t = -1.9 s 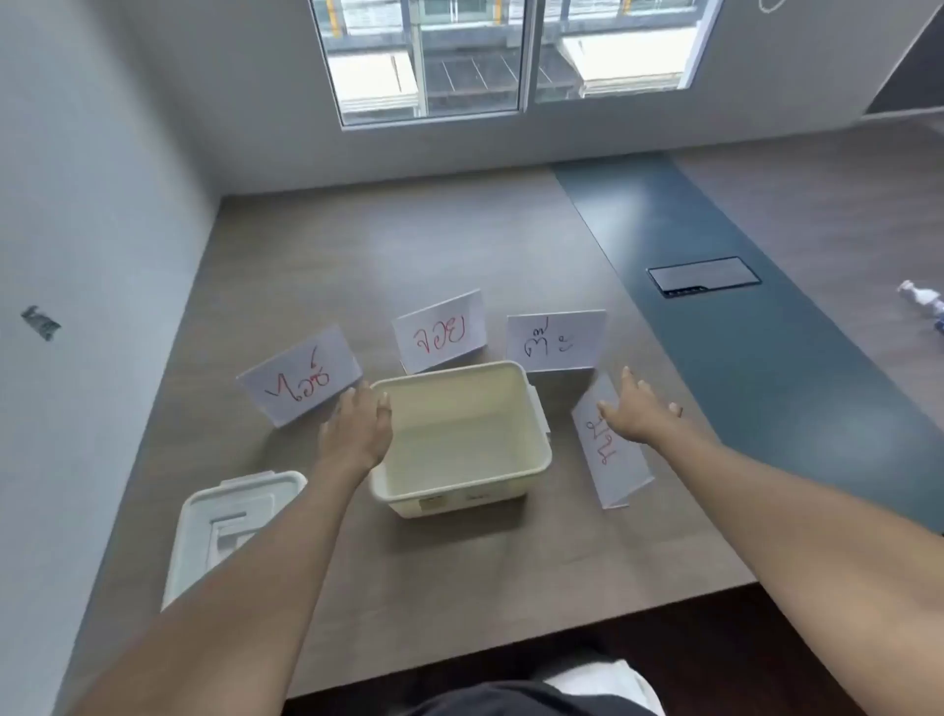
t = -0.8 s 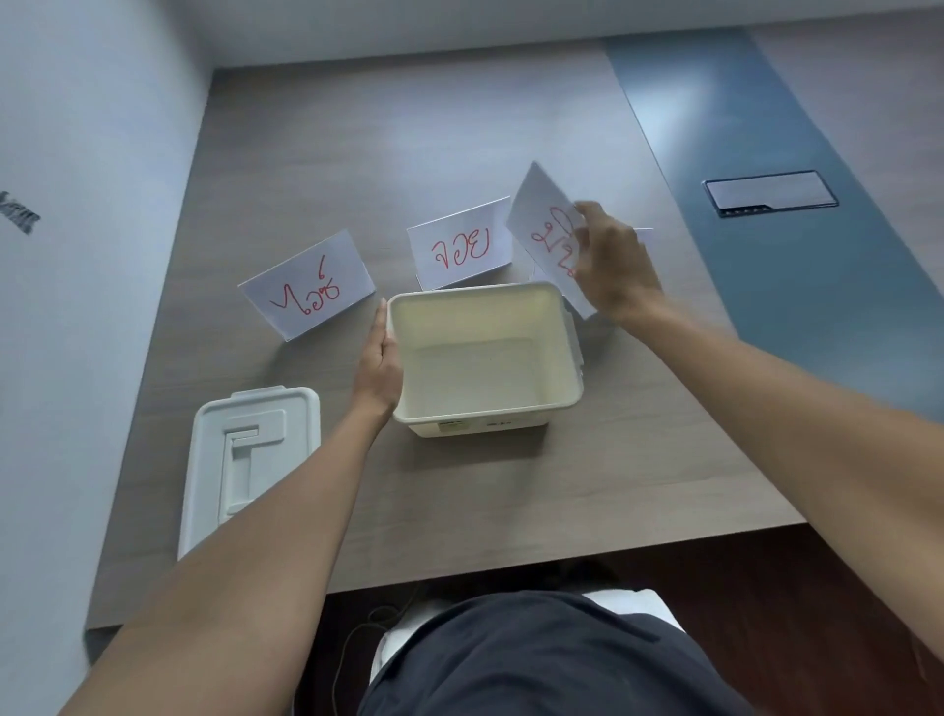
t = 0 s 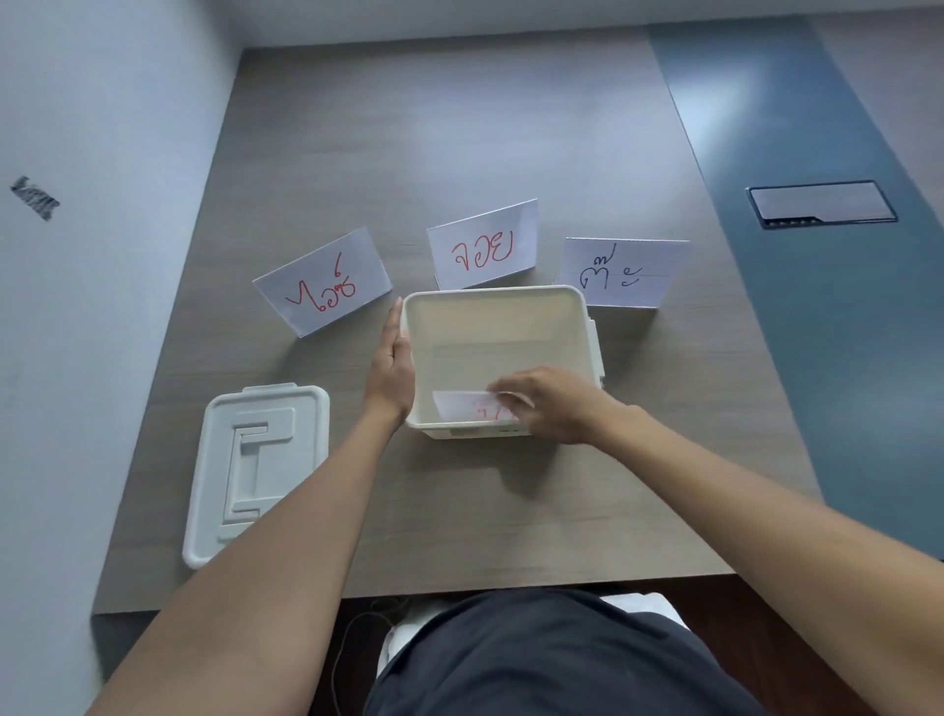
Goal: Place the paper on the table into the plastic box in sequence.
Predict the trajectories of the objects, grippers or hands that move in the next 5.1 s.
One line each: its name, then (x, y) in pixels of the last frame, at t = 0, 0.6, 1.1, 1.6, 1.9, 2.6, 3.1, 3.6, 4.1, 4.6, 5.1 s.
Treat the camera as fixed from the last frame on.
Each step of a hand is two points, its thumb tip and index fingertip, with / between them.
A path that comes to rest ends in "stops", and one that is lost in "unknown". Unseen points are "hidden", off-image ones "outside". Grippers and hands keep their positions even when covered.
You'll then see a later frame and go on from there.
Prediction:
white folded card with dark Thai writing (ต๊ะ): (621, 273) (621, 273) (611, 253) (525, 233) (499, 257) (511, 408) (511, 408) (511, 408) (511, 408) hidden hidden
white folded card with red Thai writing (จอย): (484, 247) (484, 247) (484, 247) (484, 247) (484, 247) (484, 247) (480, 241) (478, 227) (468, 256) (499, 399) (510, 406)
right hand: (503, 397)/(489, 393) (572, 235)/(568, 233) (639, 254)/(626, 242) (564, 226)/(543, 206) (543, 256)/(522, 237) (500, 342)/(502, 358) (501, 235)/(486, 200) (512, 212)/(496, 208) (515, 242)/(501, 230) (537, 392)/(514, 384) (582, 310)/(582, 279)

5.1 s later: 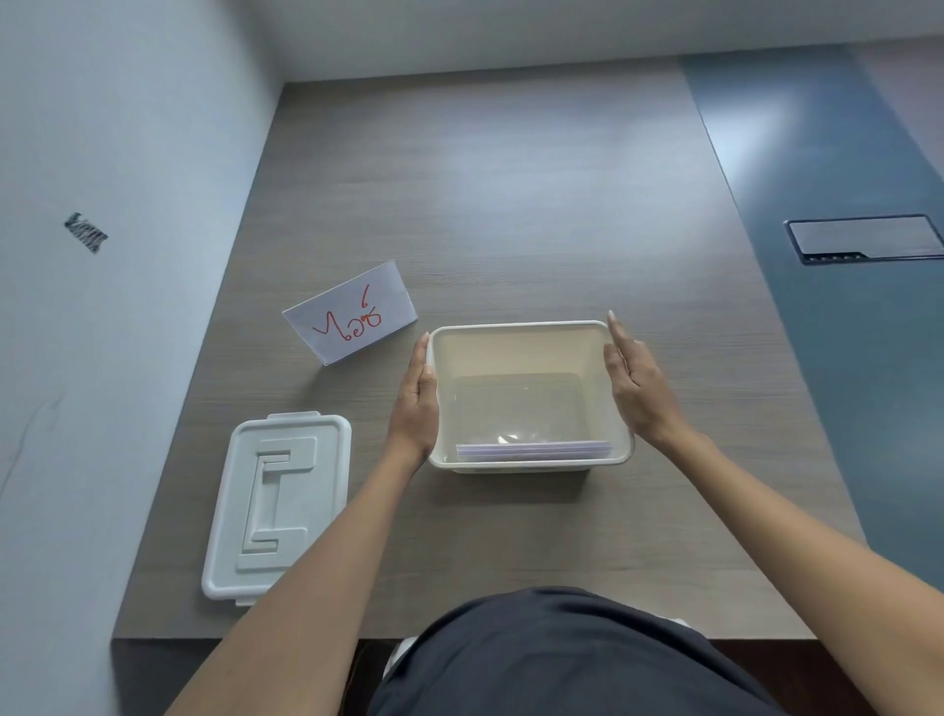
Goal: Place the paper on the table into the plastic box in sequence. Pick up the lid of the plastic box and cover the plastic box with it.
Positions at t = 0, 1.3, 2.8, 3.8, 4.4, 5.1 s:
white folded card with red Thai writing (ไอซ์): (351, 313) (417, 251) (529, 434) hidden hidden hidden
white plastic box lid with handle: (277, 503) (277, 503) (277, 503) (277, 503) (266, 502) (276, 396)
left hand: (427, 365)/(428, 332) (387, 234)/(392, 232) (434, 372)/(423, 336) (204, 548)/(171, 540) (225, 606)/(235, 606) (210, 481)/(211, 477)
right hand: (608, 349)/(608, 316) (610, 343)/(605, 318) (586, 346)/(606, 308) (302, 436)/(300, 395) (301, 413)/(318, 428) (349, 329)/(356, 341)

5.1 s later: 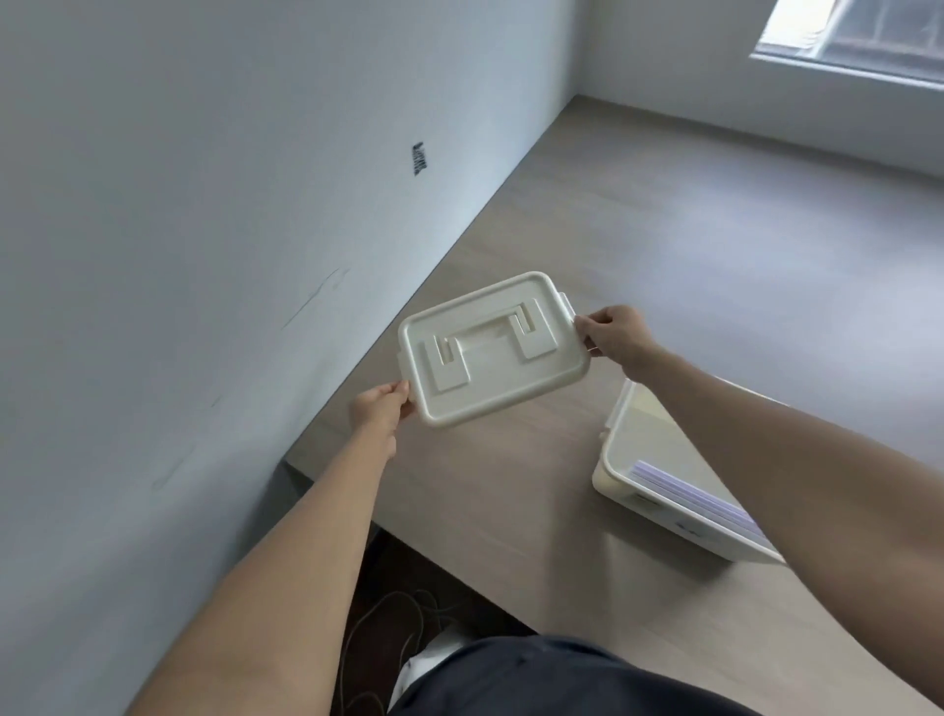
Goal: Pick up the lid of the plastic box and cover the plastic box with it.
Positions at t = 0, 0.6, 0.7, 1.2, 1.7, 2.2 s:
white plastic box lid with handle: (491, 348) (713, 377) (726, 398) (727, 453) stops
left hand: (409, 389)/(408, 387) (600, 350)/(595, 348) (612, 366)/(607, 362) (613, 418)/(607, 410) (619, 406)/(605, 411) (629, 421)/(614, 402)
right hand: (576, 322)/(580, 334) (842, 406)/(834, 424) (857, 436)/(846, 453) (851, 493)/(849, 522) (825, 486)/(805, 501) (818, 487)/(817, 494)

